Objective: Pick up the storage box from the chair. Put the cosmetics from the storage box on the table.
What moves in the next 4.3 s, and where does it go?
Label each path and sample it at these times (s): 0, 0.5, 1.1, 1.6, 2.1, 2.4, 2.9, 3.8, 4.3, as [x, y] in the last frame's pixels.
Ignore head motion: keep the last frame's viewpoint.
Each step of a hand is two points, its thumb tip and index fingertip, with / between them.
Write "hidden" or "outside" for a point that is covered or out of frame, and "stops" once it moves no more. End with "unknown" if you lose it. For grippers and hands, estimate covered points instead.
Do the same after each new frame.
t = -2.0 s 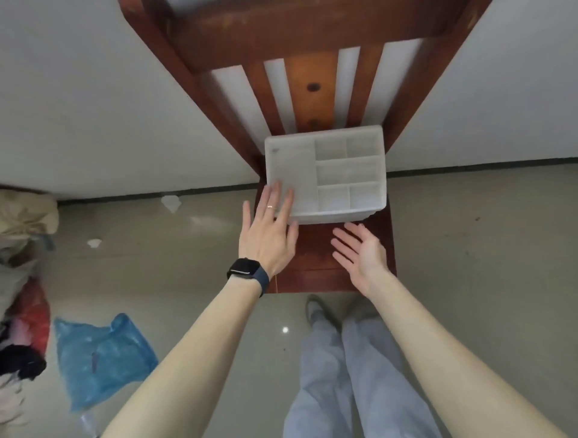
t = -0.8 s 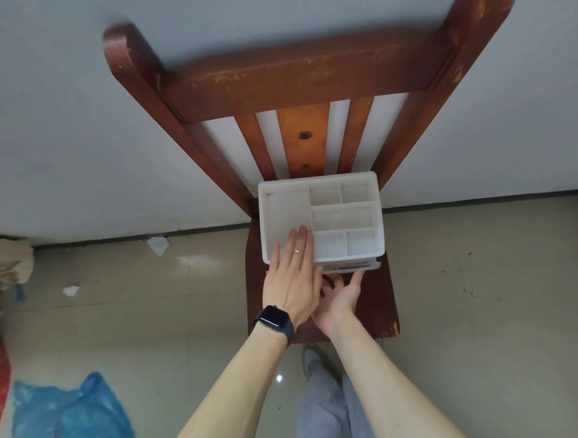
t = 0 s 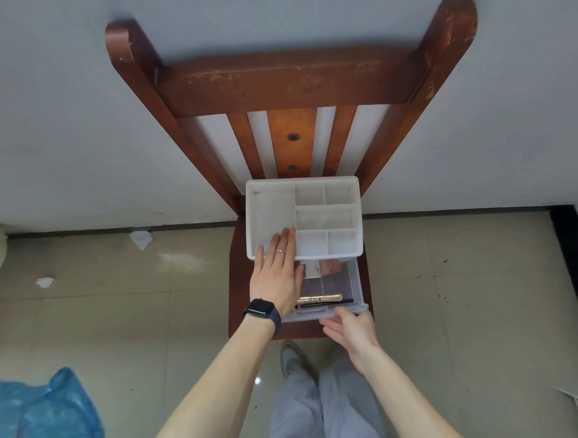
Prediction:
dark rectangular makeup palette: [310, 269] [310, 269] hidden hidden [311, 277] [301, 280] [255, 314] [214, 363] outside
pink square blush compact: [331, 266] [331, 266] [331, 266] [331, 266] [331, 266] [331, 266] [324, 267] [321, 327] outside
left hand: [299, 266]/[288, 234] [303, 276]/[288, 234] [328, 284]/[312, 261] [322, 274]/[309, 266] [315, 301]/[309, 266] [301, 290]/[298, 265] [242, 327]/[240, 315] [194, 389]/[198, 368] outside
right hand: [334, 313]/[341, 308] [341, 304]/[359, 309] [368, 306]/[384, 291] [350, 298]/[356, 273] [354, 299]/[350, 286] [354, 294]/[366, 273] [318, 278]/[334, 269] [318, 333]/[338, 332] outside

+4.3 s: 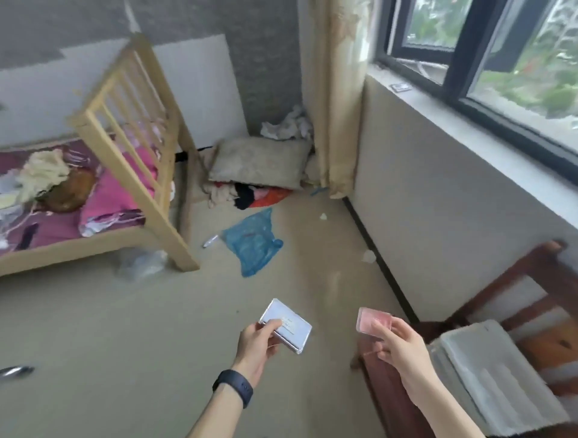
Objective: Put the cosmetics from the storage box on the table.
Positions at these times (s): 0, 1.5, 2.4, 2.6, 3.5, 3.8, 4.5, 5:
dark rectangular makeup palette: [286, 325] outside outside outside outside outside outside outside
pink square blush compact: [374, 322] outside outside outside outside outside outside outside
left hand: [283, 324]/[279, 326] outside outside outside outside outside outside outside
right hand: [371, 326]/[370, 324] outside outside outside outside outside outside outside

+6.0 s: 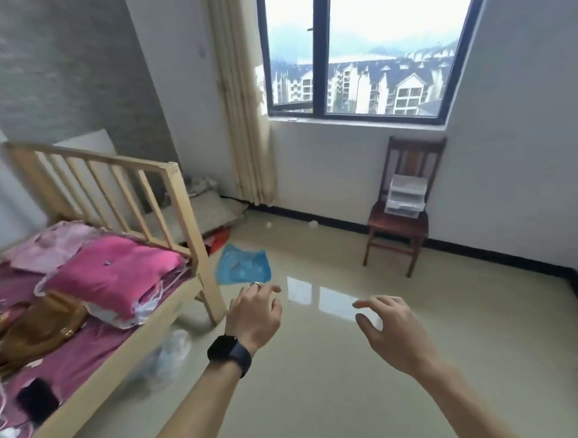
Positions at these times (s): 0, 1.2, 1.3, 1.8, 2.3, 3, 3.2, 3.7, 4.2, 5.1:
gold mascara tube: hidden hidden hidden [406, 204] [406, 204] [405, 204] [406, 204] [410, 193] [428, 199] [414, 202]
left hand: [277, 296]/[279, 285] [391, 165]/[393, 165] [392, 166]/[393, 166] [397, 173]/[397, 177] [400, 183]/[397, 186] [396, 199]/[396, 200] [397, 198]/[397, 199] [396, 193]/[395, 192] [388, 196]/[386, 199] [387, 194]/[384, 197]
right hand: [358, 314]/[352, 306] [429, 172]/[428, 170] [428, 172]/[427, 170] [429, 178]/[427, 178] [417, 186]/[415, 188] [407, 202]/[408, 206] [408, 202]/[409, 206] [411, 192]/[412, 196] [424, 201]/[424, 202] [410, 200]/[412, 206]

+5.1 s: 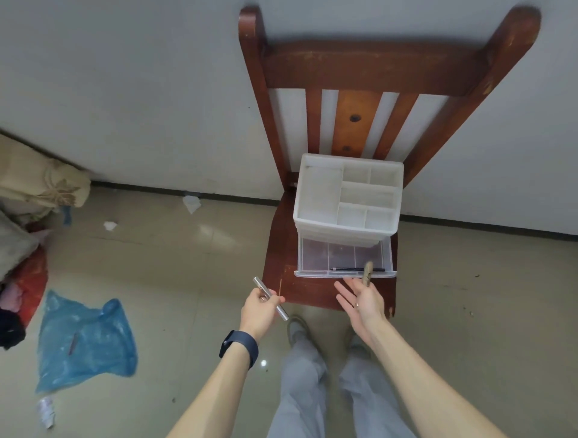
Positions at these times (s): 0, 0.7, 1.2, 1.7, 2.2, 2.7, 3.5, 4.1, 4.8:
clear plastic drawer: [344, 257] [335, 253] [335, 253] [335, 253] [335, 253] [339, 245] [343, 238] stops
slim silver cosmetic tube: [270, 299] [276, 275] [278, 279] [282, 272] [278, 246] [306, 229] [311, 227] stops
gold mascara tube: [366, 280] [344, 271] [338, 255] [335, 254] [373, 280] [347, 264] [360, 269] [357, 254] [401, 274]
thin black makeup pencil: [357, 269] [357, 269] [359, 275] [361, 281] [363, 287] [341, 263] [350, 270] [349, 249] [396, 281]
left hand: [280, 298]/[276, 296] [286, 278]/[283, 273] [283, 281]/[283, 277] [287, 274]/[288, 270] [285, 254]/[285, 242] [295, 233]/[309, 211] [303, 235]/[310, 210] [302, 234]/[311, 211] [313, 238]/[317, 229]
right hand: [354, 283]/[359, 278] [335, 280]/[330, 282] [344, 260]/[345, 256] [349, 254]/[345, 248] [355, 289]/[359, 292] [334, 256]/[336, 251] [343, 261]/[349, 254] [344, 242]/[350, 230] [382, 268]/[382, 262]

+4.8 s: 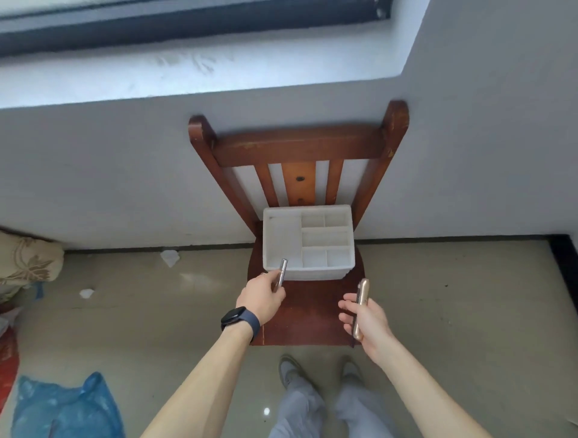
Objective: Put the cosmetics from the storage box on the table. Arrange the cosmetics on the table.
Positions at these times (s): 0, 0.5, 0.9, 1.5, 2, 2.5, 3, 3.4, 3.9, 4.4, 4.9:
slim silver cosmetic tube: [282, 275] [249, 316] outside hidden hidden hidden hidden hidden hidden hidden hidden
gold mascara tube: [360, 308] [380, 294] outside hidden hidden hidden hidden hidden hidden hidden hidden
thin black makeup pencil: [355, 316] [369, 302] outside hidden hidden hidden hidden hidden hidden hidden hidden
left hand: [280, 288]/[284, 277] [259, 317]/[249, 297] outside unknown
right hand: [344, 305]/[343, 298] [349, 299]/[354, 281] outside unknown

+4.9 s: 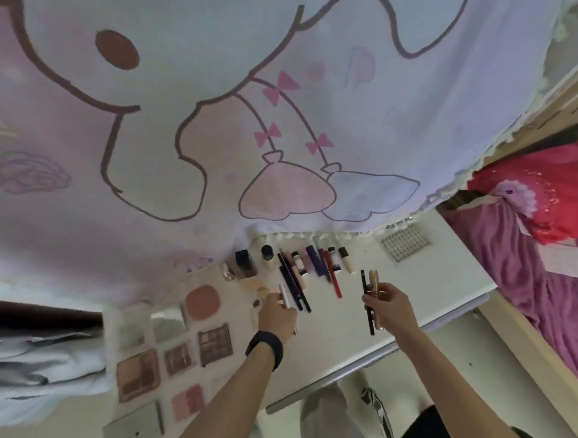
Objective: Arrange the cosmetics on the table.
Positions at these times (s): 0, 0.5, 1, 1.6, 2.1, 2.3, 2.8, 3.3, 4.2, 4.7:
slim silver cosmetic tube: [287, 305] [283, 284] [283, 277] [282, 275] [282, 274] [282, 275] [293, 293] stops
gold mascara tube: [376, 299] [361, 257] [357, 258] [353, 261] [351, 251] [349, 247] [358, 262] stops
thin black makeup pencil: [368, 303] [357, 265] [349, 267] [349, 261] [348, 257] [346, 254] [357, 270] stops
clear false eyelash tray: [405, 242] [405, 242] [405, 242] [405, 242] [405, 242] [405, 242] [405, 242] [405, 242] [421, 264] [421, 272]
left hand: [288, 308]/[285, 300] [288, 289]/[282, 283] [305, 295]/[290, 273] [318, 291]/[301, 265] [322, 283]/[311, 261] [322, 283]/[312, 262] [352, 320]/[344, 298] [412, 313]/[410, 292] [428, 289]/[415, 264] [434, 298]/[418, 273]
right hand: [364, 298]/[366, 293] [355, 258]/[357, 256] [355, 264]/[361, 250] [352, 277]/[347, 255] [337, 284]/[332, 262] [337, 283]/[331, 261] [387, 314]/[381, 295] [444, 290]/[437, 272] [449, 283]/[452, 258] [456, 285]/[451, 265]

